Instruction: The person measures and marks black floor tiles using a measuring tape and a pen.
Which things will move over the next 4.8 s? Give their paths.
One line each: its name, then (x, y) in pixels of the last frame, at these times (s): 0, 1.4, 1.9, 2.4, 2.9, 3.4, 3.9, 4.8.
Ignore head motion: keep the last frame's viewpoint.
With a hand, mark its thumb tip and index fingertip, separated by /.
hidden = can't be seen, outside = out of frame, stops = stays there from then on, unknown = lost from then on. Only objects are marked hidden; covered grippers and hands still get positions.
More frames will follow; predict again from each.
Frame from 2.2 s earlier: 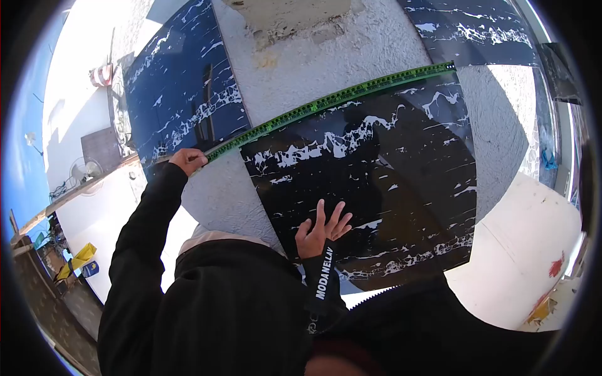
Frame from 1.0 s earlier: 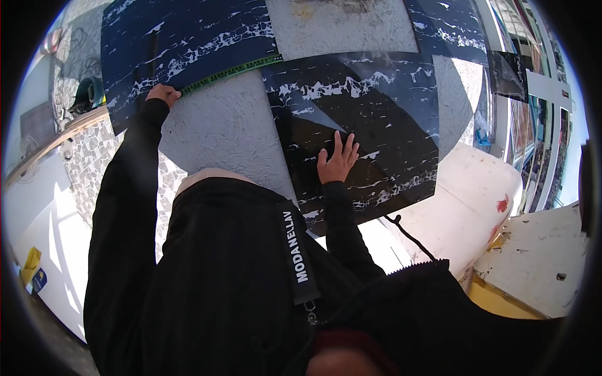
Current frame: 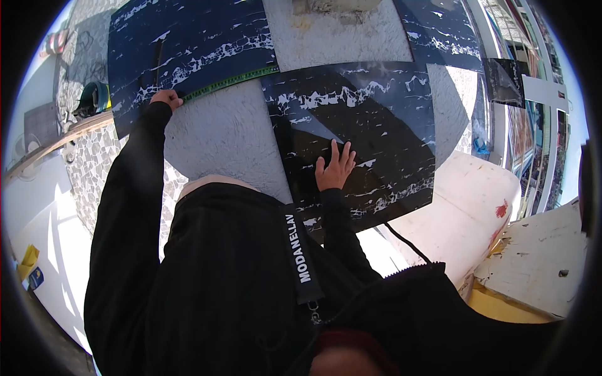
green tape measure: (224, 84) (225, 83) (207, 96) (170, 184) (96, 188) (63, 130) (71, 66) hidden
left hand: (180, 101)/(174, 102) (180, 102)/(173, 104) (206, 133)/(211, 139) (168, 175)/(175, 178) (91, 178)/(96, 177) (60, 122)/(64, 119) (68, 60)/(72, 57) unknown

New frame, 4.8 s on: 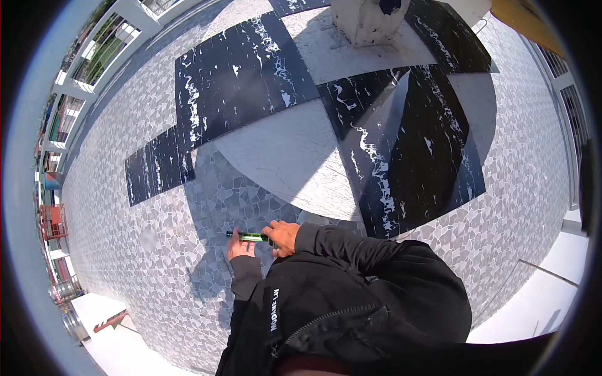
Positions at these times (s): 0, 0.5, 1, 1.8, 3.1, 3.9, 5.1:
green tape measure: (252, 238) (297, 189) (279, 263) (325, 344) (331, 363) (328, 362) (317, 354)
left hand: (234, 233)/(238, 229) (294, 166)/(297, 165) (287, 259)/(287, 263) (341, 345)/(339, 346) (333, 356)/(334, 358) (329, 356)/(332, 358) (319, 351)/(322, 350)
right hand: (276, 253)/(266, 232) (292, 222)/(305, 215) (256, 271)/(271, 274) outside/(300, 375) (396, 367)/(397, 368) (394, 368)/(393, 368) (336, 361)/(337, 358)

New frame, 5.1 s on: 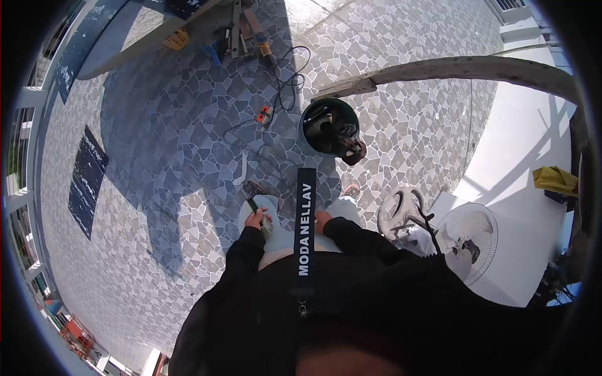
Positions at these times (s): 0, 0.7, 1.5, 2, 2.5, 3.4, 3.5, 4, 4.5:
green tape measure: (262, 218) (124, 147) (121, 11) outside outside (101, 25) (101, 24) (105, 24) (106, 23)
left hand: (258, 209)/(266, 210) (121, 145)/(129, 141) (55, 102)/(57, 103) (61, 86)/(65, 90) (58, 79)/(56, 81) (80, 29)/(77, 32) stops
right hand: (308, 223)/(308, 219) (131, 155)/(123, 137) (115, 24)/(124, 21) (136, 1)/outside (138, 2)/outside (88, 38)/(96, 37) stops

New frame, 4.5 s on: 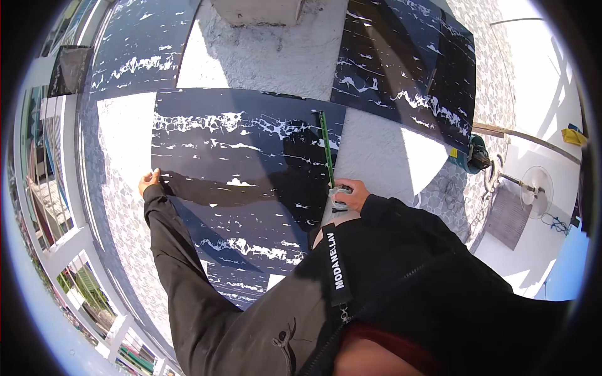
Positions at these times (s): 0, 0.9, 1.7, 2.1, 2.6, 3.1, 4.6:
green tape measure: (329, 158) (330, 158) (329, 159) (327, 161) (324, 145) (179, 83) (281, 101)
right hand: (336, 197)/(332, 187) (337, 194)/(331, 187) (336, 195)/(332, 186) (336, 197)/(333, 186) (334, 185)/(332, 172) (208, 84)/(209, 76) (311, 121)/(310, 106)

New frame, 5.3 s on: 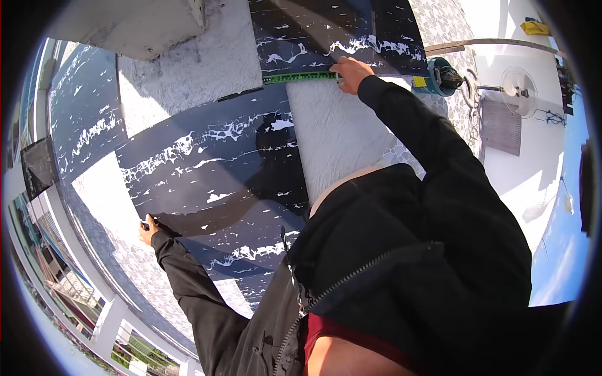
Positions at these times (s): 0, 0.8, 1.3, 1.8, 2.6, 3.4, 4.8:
green tape measure: (304, 77) (306, 159) (310, 163) (312, 160) (307, 134) (306, 135) (266, 86)
left hand: (148, 214)/(140, 221) (148, 215)/(140, 220) (146, 215)/(141, 221) (146, 214)/(141, 219) (234, 259)/(246, 263) (236, 266)/(247, 264) (194, 150)/(168, 150)
right hand: (343, 82)/(333, 69) (310, 170)/(304, 160) (310, 169)/(304, 163) (309, 167)/(304, 160) (302, 132)/(297, 124) (301, 132)/(295, 125) (358, 87)/(351, 74)

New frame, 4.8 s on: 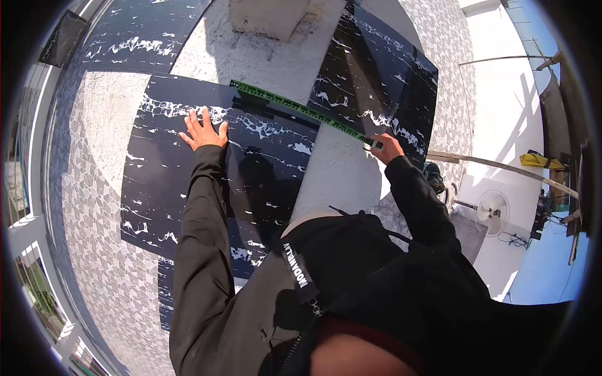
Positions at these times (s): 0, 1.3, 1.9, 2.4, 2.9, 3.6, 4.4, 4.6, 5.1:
green tape measure: (309, 113) (348, 127) (348, 127) (219, 70) (193, 75) (191, 77) (190, 83) stops
right hand: (374, 151)/(373, 139) (386, 146)/(384, 137) (384, 148)/(383, 138) (261, 88)/(262, 79) (228, 79)/(230, 73) (225, 88)/(226, 81) (220, 91)/(220, 83) (220, 89)/(220, 82) (222, 94)/(222, 83)

